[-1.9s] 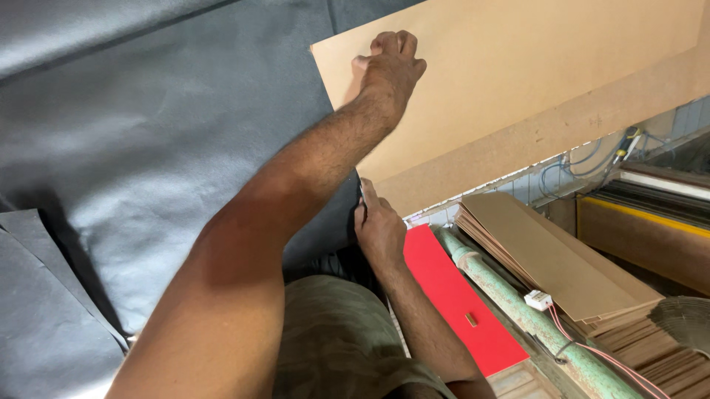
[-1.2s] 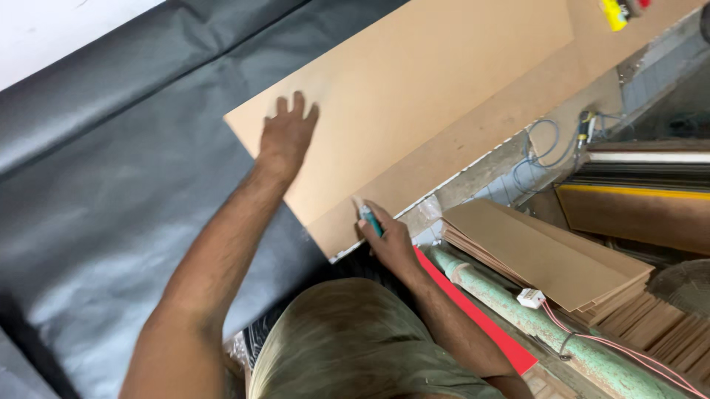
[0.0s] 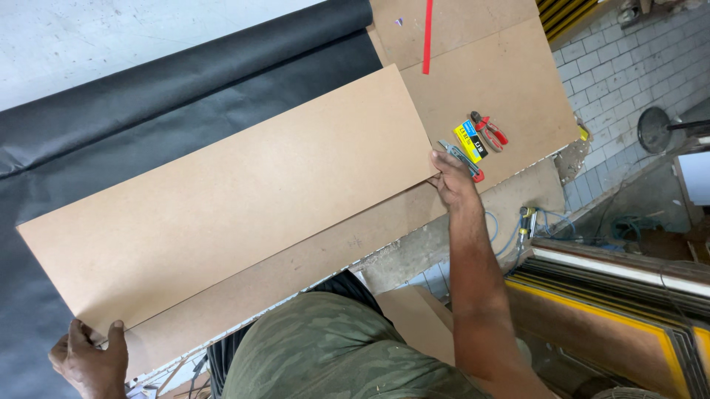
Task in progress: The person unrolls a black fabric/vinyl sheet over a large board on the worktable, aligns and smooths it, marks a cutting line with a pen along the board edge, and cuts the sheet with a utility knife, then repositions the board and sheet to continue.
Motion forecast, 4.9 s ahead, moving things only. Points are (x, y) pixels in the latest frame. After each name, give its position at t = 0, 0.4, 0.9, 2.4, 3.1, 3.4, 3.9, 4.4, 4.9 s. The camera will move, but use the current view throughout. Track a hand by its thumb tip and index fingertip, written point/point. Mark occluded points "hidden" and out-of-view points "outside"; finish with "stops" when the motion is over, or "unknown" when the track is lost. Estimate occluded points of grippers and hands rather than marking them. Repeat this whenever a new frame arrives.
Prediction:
tan rectangular template board: (235, 202) (245, 197) (199, 202) stops
cut black vinyl piece: hidden (460, 129) (344, 182) outside outside outside outside outside outside
left hand: (121, 325)/(91, 332) (128, 318)/(83, 320) (233, 265)/(200, 248) outside outside outside outside outside outside
right hand: (435, 152)/(430, 150) (505, 141)/(511, 150) (306, 232)/(316, 215) outside/(2, 373) (25, 393)/(43, 355) (33, 388)/(55, 351) outside outside/(9, 364) (19, 390)/(36, 354)

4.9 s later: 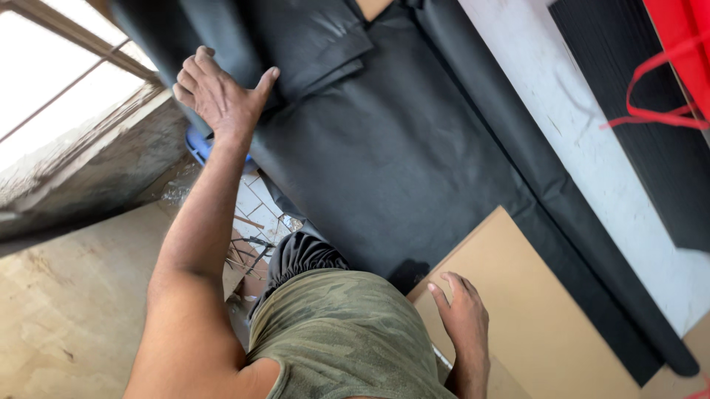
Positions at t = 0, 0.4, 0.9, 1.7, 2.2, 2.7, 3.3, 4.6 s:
tan rectangular template board: (538, 321) (538, 321) (532, 332) (507, 361) (511, 365) stops
roll of black vinyl sheet: (438, 166) (438, 166) (438, 166) (514, 203) (590, 246) (606, 263) outside (537, 325)
left hand: (265, 76)/(205, 53) (205, 104)/(149, 74) (428, 262)/(429, 248) (367, 259)/(341, 261) (350, 245)/(345, 252) (354, 235)/(330, 254) (363, 208)/(354, 202) (295, 279)/(279, 272)
right hand: (433, 285)/(445, 275) (464, 328)/(475, 325) outside outside (610, 334)/(603, 344) (628, 316)/(617, 311) (675, 323)/(669, 314) (533, 392)/outside

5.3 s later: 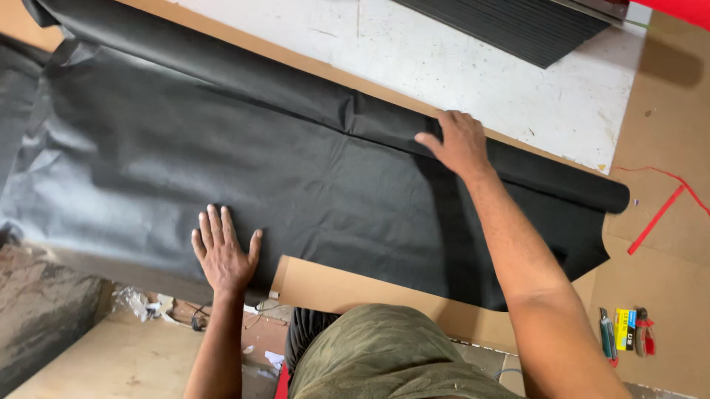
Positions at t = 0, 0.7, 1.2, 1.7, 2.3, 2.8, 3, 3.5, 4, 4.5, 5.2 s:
tan rectangular template board: (427, 307) (427, 307) (439, 319) (432, 374) (453, 243) (443, 244) (448, 246) (455, 246) (447, 245) (466, 248) (460, 245)
roll of black vinyl sheet: (311, 172) (408, 174) (350, 112) stops
right hand: (420, 140)/(437, 117) (499, 244)/(516, 239) (559, 337)/(586, 341) outside (578, 310)/(597, 300) (563, 332)/(577, 325) (569, 336)/(576, 333) (572, 337)/(579, 334) (569, 336)/(577, 330) (564, 331)/(569, 325) (563, 332)/(568, 326)

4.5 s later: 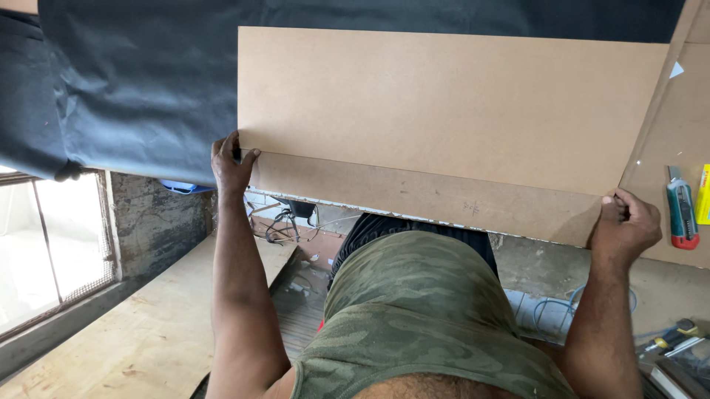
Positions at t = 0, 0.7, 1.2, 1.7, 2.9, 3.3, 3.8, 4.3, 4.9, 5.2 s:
tan rectangular template board: (444, 105) (441, 105) (400, 104) (396, 122) stops
teal utility knife: (681, 209) (681, 209) (681, 209) (680, 198) (260, 25) (266, 29) (362, 33) (432, 36) (568, 45) outside
left hand: (259, 150)/(237, 127) (261, 150)/(239, 129) (262, 154)/(245, 141) (254, 172)/(227, 139) (306, 100)/(282, 63) (302, 103)/(281, 62) (304, 100)/(278, 61) (438, 114)/(403, 84) (507, 133)/(459, 84) (511, 133)/(462, 83)
right hand: (608, 199)/(615, 189) (606, 201)/(614, 191) (607, 204)/(618, 197) (664, 212)/(698, 199) (262, 29)/(246, 18) (263, 31)/(250, 26) (359, 36)/(341, 30) (430, 40)/(409, 32) (565, 49)/(540, 41) (708, 59)/(676, 47)

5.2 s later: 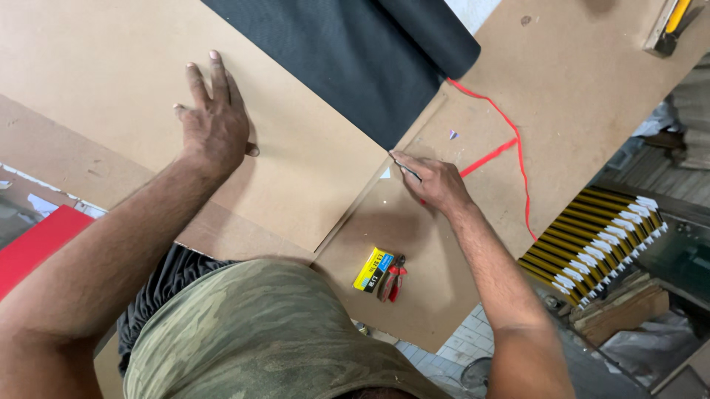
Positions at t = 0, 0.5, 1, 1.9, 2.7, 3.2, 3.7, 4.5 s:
teal utility knife: (408, 170) (417, 183) (278, 276) (1, 264) outside outside outside outside
left hand: (255, 152)/(223, 71) (252, 152)/(220, 67) (221, 138)/(202, 66) outside outside outside outside outside
right hand: (403, 170)/(392, 150) (413, 187)/(424, 167) (266, 267)/(282, 257) outside/(13, 243) outside outside outside outside

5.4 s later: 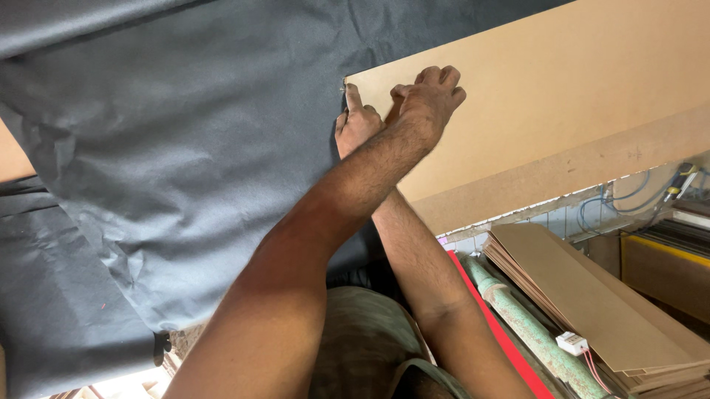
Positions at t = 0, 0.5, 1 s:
teal utility knife: (344, 105) (380, 205) (466, 230)
left hand: (403, 126)/(446, 85) (400, 127)/(450, 85) (420, 117)/(430, 93)
right hand: (345, 108)/(354, 82) (377, 217)/(383, 193) (456, 233)/(467, 212)

